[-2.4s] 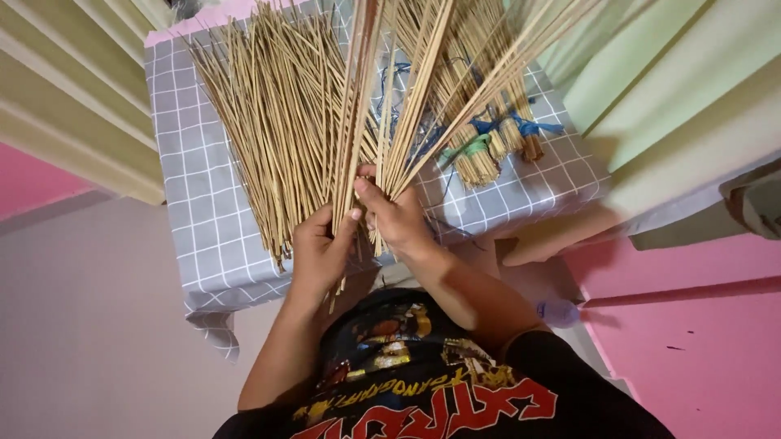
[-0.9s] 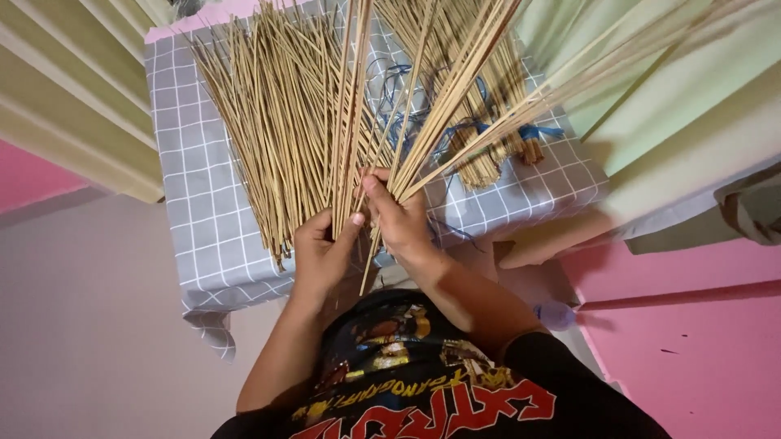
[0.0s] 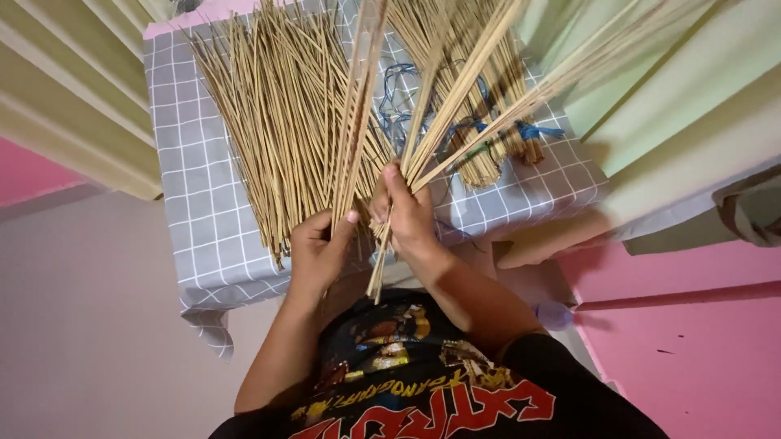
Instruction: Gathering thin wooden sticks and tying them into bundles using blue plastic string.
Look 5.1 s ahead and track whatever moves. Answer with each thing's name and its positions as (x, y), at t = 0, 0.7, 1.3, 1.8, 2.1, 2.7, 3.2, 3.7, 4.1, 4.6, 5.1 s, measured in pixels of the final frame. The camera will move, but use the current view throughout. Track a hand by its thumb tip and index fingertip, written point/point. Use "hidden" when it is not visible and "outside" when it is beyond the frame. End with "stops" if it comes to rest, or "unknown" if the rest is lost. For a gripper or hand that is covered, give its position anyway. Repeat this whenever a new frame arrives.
bundle of thin wooden sticks: (437, 132) (441, 132) (440, 132) (437, 131) (442, 125) (474, 88) (420, 99) (539, 39) (470, 66) (476, 83) (478, 74)
small handful of wooden sticks: (354, 122) (358, 122) (363, 122) (365, 120) (379, 133) hidden hidden hidden hidden hidden hidden
left hand: (354, 214)/(353, 238) (355, 214)/(352, 240) (352, 214)/(349, 244) (355, 214)/(357, 244) (358, 217)/(353, 251) (407, 264)/(377, 203) (401, 239)/(366, 206) (295, 208)/(285, 189) (278, 195)/(261, 195) (275, 185)/(249, 178) (252, 192)/(242, 179)
right hand: (395, 165)/(381, 188) (398, 169)/(389, 176) (395, 165)/(382, 166) (394, 163)/(380, 179) (385, 162)/(380, 163) (442, 93)/(417, 126) (376, 155)/(377, 188) (465, 82)/(461, 107) (424, 138)/(430, 144) (419, 146)/(421, 161) (426, 145)/(423, 158)

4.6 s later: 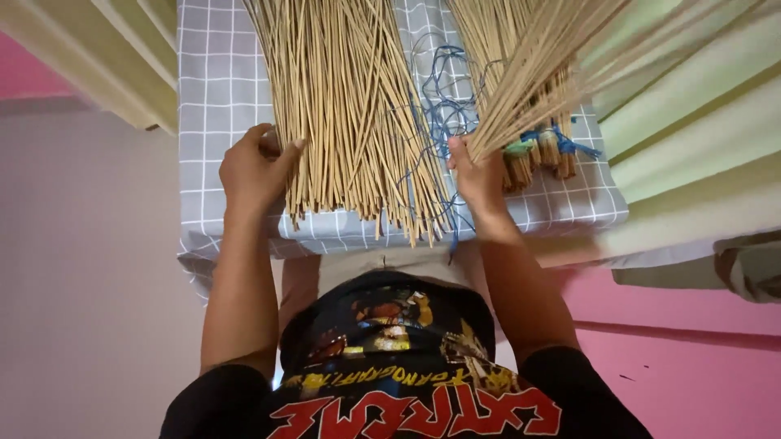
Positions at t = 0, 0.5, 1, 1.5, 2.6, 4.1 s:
bundle of thin wooden sticks: (525, 85) (530, 77) (522, 77) (519, 81) (509, 77) (493, 87)
small handful of wooden sticks: hidden hidden (267, 90) (262, 84) (278, 53) (395, 88)
left hand: (298, 144)/(269, 132) (270, 147)/(262, 131) (270, 137)/(270, 141) (263, 137)/(270, 134) (273, 108)/(287, 103) (382, 164)/(388, 163)
right hand: (451, 136)/(449, 153) (460, 137)/(452, 150) (458, 136)/(453, 155) (456, 137)/(454, 157) (456, 136)/(457, 149) (406, 139)/(406, 130)

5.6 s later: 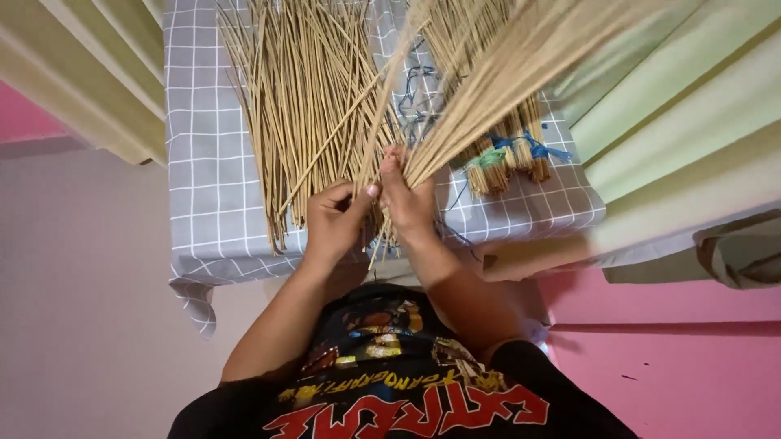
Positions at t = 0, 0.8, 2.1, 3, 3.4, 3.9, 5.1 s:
bundle of thin wooden sticks: (470, 110) (463, 113) (448, 111) (457, 119) (449, 115) (457, 115) (461, 112)
small handful of wooden sticks: (378, 116) (378, 116) (376, 119) (346, 120) (377, 119) (361, 120) (410, 122)
left hand: (376, 192)/(374, 197) (379, 200)/(375, 205) (376, 194)/(369, 208) (350, 184)/(358, 215) (371, 196)/(364, 228) (364, 192)/(359, 225) (382, 206)/(363, 237)
right hand: (390, 156)/(387, 150) (383, 161)/(380, 162) (361, 171)/(371, 162) (390, 159)/(387, 156) (380, 168)/(379, 167) (398, 160)/(388, 160) (397, 164)/(388, 166)

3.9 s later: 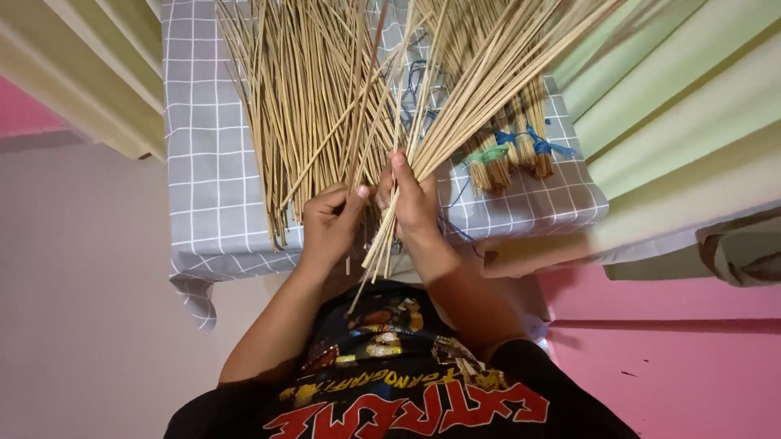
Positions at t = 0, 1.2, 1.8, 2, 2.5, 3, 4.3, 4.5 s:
bundle of thin wooden sticks: (461, 112) (465, 110) (476, 119) (508, 125) (573, 48) (479, 60) (182, 153) (255, 118)
small handful of wooden sticks: (364, 116) (414, 119) hidden hidden hidden hidden hidden hidden
left hand: (366, 190)/(360, 222) (384, 204)/(364, 235) (394, 216)/(381, 240) (397, 218)/(386, 233) (387, 217)/(373, 227) (376, 214)/(372, 215) (278, 179)/(289, 221) (335, 195)/(320, 222)
right hand: (400, 157)/(391, 157) (400, 161)/(390, 163) (388, 168)/(388, 173) (407, 155)/(397, 162) (530, 36)/(533, 36) (436, 120)/(444, 131) (327, 266)/(340, 262) (328, 267)/(342, 276)

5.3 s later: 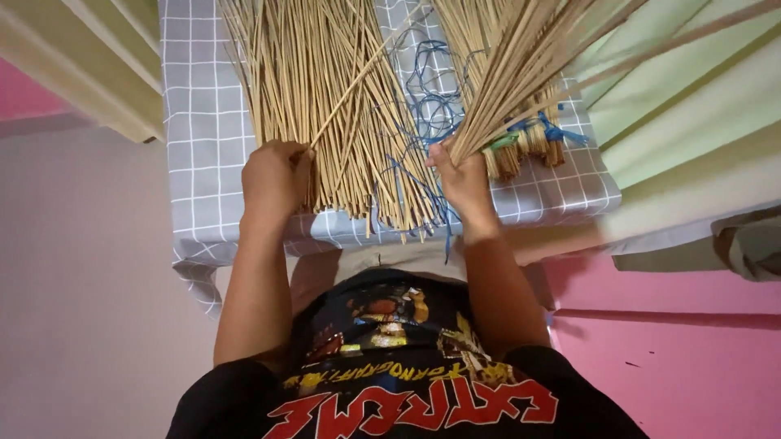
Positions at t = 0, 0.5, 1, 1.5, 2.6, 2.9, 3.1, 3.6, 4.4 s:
bundle of thin wooden sticks: (506, 79) (518, 81) (480, 91) (498, 96) (500, 84) (500, 74) (462, 73) (463, 79) (467, 78)
single thin wooden stick: (356, 80) (324, 84) (434, 114) hidden hidden hidden hidden hidden hidden
left hand: (308, 156)/(304, 153) (282, 168)/(284, 171) (397, 194)/(390, 187) (402, 197)/(377, 188) (388, 223)/(391, 213) (243, 143)/(245, 147) (262, 152)/(252, 158) (270, 155)/(261, 155) (229, 139)/(247, 139)
right hand: (437, 152)/(435, 164) (452, 137)/(444, 154) (397, 159)/(394, 168) (419, 143)/(412, 162) (442, 136)/(436, 152) (441, 138)/(444, 170) (435, 145)/(447, 164) (436, 142)/(444, 159) (437, 145)/(445, 155)

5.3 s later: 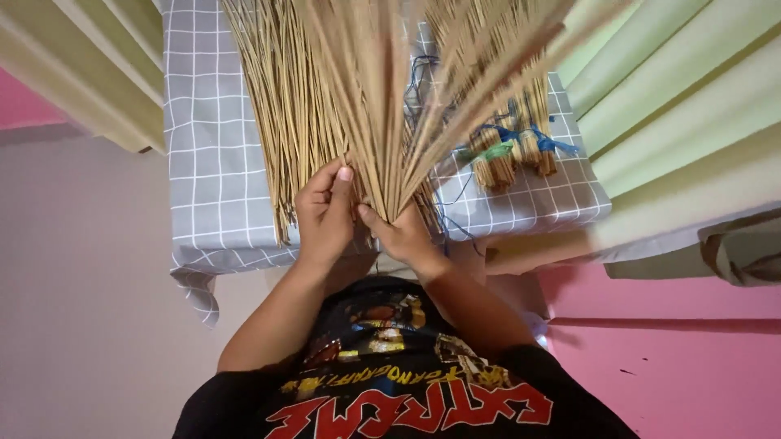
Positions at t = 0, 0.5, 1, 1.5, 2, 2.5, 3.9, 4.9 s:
bundle of thin wooden sticks: (397, 122) (435, 117) (428, 121) (501, 89) (447, 90) (445, 89) (446, 112) (525, 88)
left hand: (344, 171)/(353, 155) (331, 173)/(347, 185) (364, 185)/(350, 137) (269, 168)/(260, 171) (271, 175)/(263, 171) (234, 168)/(228, 164) (366, 181)/(375, 160) (275, 192)/(262, 194)
right hand: (359, 204)/(362, 209) (384, 190)/(379, 199) (368, 197)/(367, 189) (431, 145)/(437, 152) (421, 156)/(427, 162) (422, 155)/(428, 163) (364, 202)/(364, 196) (445, 146)/(447, 156)

